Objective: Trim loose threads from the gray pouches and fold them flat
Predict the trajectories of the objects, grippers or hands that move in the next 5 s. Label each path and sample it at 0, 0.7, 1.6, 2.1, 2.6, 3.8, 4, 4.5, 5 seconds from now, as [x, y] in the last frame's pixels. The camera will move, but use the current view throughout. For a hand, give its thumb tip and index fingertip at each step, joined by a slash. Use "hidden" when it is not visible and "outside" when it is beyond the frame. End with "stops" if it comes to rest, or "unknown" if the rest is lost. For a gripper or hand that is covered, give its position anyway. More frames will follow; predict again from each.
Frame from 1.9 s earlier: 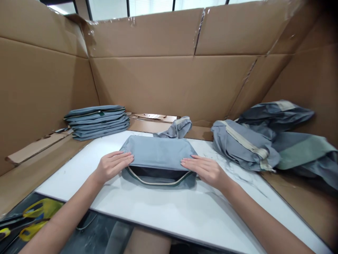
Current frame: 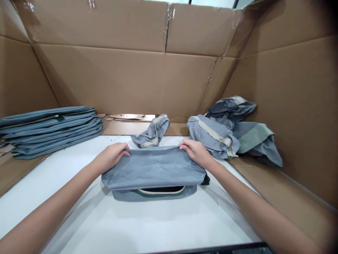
gray zippered pouch with green panel: [154, 171] [149, 167] [149, 156] [144, 157] [146, 157] [147, 156] [143, 153] [144, 155] [144, 158]
left hand: [128, 150]/[127, 153] [116, 184]/[115, 188] [125, 163]/[131, 162] [122, 165]/[127, 170] [128, 170]/[132, 171] [148, 176]/[155, 162] [143, 165]/[153, 153] [148, 168]/[147, 162] [145, 174]/[142, 172]
right hand: [179, 146]/[179, 149] [187, 175]/[185, 176] [184, 172]/[180, 170] [177, 166]/[167, 162] [176, 172]/[165, 169] [172, 173]/[165, 171] [166, 169]/[163, 164] [168, 170]/[166, 169] [168, 175]/[168, 172]

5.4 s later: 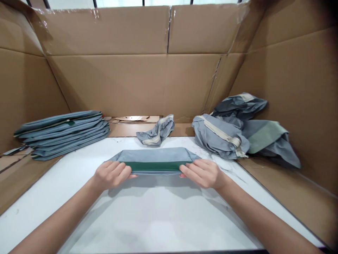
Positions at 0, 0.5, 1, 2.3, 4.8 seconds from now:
gray zippered pouch with green panel: [155, 161] [148, 162] [144, 163] [148, 168] [131, 193]
left hand: [137, 176]/[122, 176] [125, 176]/[110, 178] unknown
right hand: [180, 172]/[182, 170] [186, 172]/[180, 164] [182, 171]/[171, 167] [189, 160]/[183, 161] [163, 171]/[162, 175]

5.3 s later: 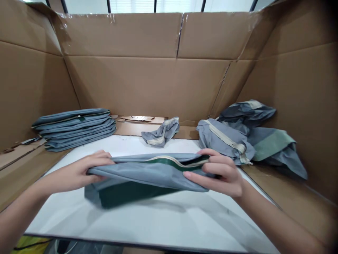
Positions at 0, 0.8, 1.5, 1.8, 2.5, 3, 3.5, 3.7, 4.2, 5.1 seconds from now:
gray zippered pouch with green panel: [148, 176] [154, 162] [155, 164] [153, 164] [147, 167] [151, 167] [152, 167] [153, 169] [155, 167] [151, 160]
right hand: [188, 170]/[183, 175] [182, 169]/[179, 169] [182, 173]/[179, 173] [183, 172]/[178, 171] [175, 177]/[174, 171] [182, 169]/[185, 174] [177, 169]/[173, 169] [179, 168]/[174, 168] [168, 172]/[185, 173] [164, 167]/[167, 169]

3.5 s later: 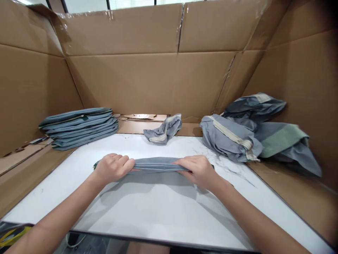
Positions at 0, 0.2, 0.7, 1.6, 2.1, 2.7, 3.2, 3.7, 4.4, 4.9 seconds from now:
gray zippered pouch with green panel: [154, 164] [155, 166] [157, 164] [153, 157] [153, 162] [152, 161] [152, 170] [143, 165] [145, 167] [145, 169]
left hand: [139, 168]/[126, 167] [142, 170]/[128, 167] [138, 168]/[124, 166] [137, 168]/[137, 167] [130, 166]/[137, 169] [145, 171]/[139, 173] [125, 183]/[134, 178] [118, 184]/[131, 177] [116, 180]/[125, 169] [133, 160]/[135, 150]
right hand: [179, 166]/[175, 166] [181, 165]/[177, 165] [170, 169]/[188, 170] [166, 164]/[169, 166] [166, 170]/[168, 169] [163, 172]/[166, 169] [180, 184]/[171, 182] [181, 174]/[171, 171] [179, 183]/[170, 176] [170, 164]/[160, 152]

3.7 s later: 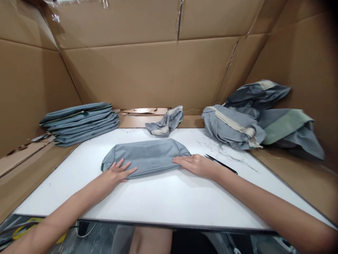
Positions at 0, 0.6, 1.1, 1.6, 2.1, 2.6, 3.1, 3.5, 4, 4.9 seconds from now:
gray zippered pouch with green panel: [146, 157] [148, 159] [149, 161] [148, 164] [145, 164] [146, 169] [141, 179] [142, 178] [143, 178] [139, 168]
left hand: [123, 177]/[136, 169] [121, 173]/[129, 162] [136, 152]/[138, 143] [145, 167]/[142, 150] [148, 156]/[150, 145] [184, 145]/[179, 149] [181, 143]/[169, 148] [179, 135]/[166, 140] [181, 136]/[170, 142] [114, 190]/[134, 176]
right hand: [185, 164]/[175, 162] [183, 172]/[174, 166] [173, 155]/[163, 144] [167, 158]/[160, 149] [191, 149]/[185, 142] [184, 152]/[182, 149] [182, 152]/[183, 154] [184, 168]/[183, 173] [162, 187]/[162, 192] [173, 161]/[171, 163]

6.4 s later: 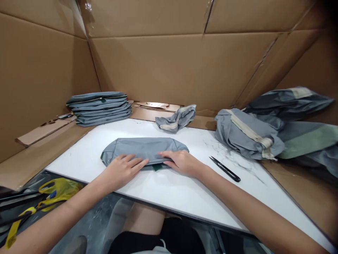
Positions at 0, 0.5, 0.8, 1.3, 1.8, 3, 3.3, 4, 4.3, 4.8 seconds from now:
gray zippered pouch with green panel: [145, 152] [150, 145] [151, 145] [154, 144] [155, 148] [153, 145] [154, 147] [153, 148] [153, 148] [157, 150]
left hand: [135, 169]/[146, 162] [142, 161]/[143, 161] [145, 159]/[146, 158] [146, 157]/[150, 155] [149, 160]/[155, 155] [147, 154]/[149, 157] [149, 156]/[148, 158] [144, 157]/[145, 157] [127, 160]/[135, 161] [144, 144]/[146, 140]
right hand: [167, 163]/[158, 157] [169, 162]/[164, 157] [171, 158]/[168, 158] [168, 158]/[165, 160] [170, 166]/[164, 155] [173, 157]/[163, 153] [172, 162]/[164, 160] [180, 162]/[167, 158] [188, 161]/[172, 156] [175, 147]/[174, 152]

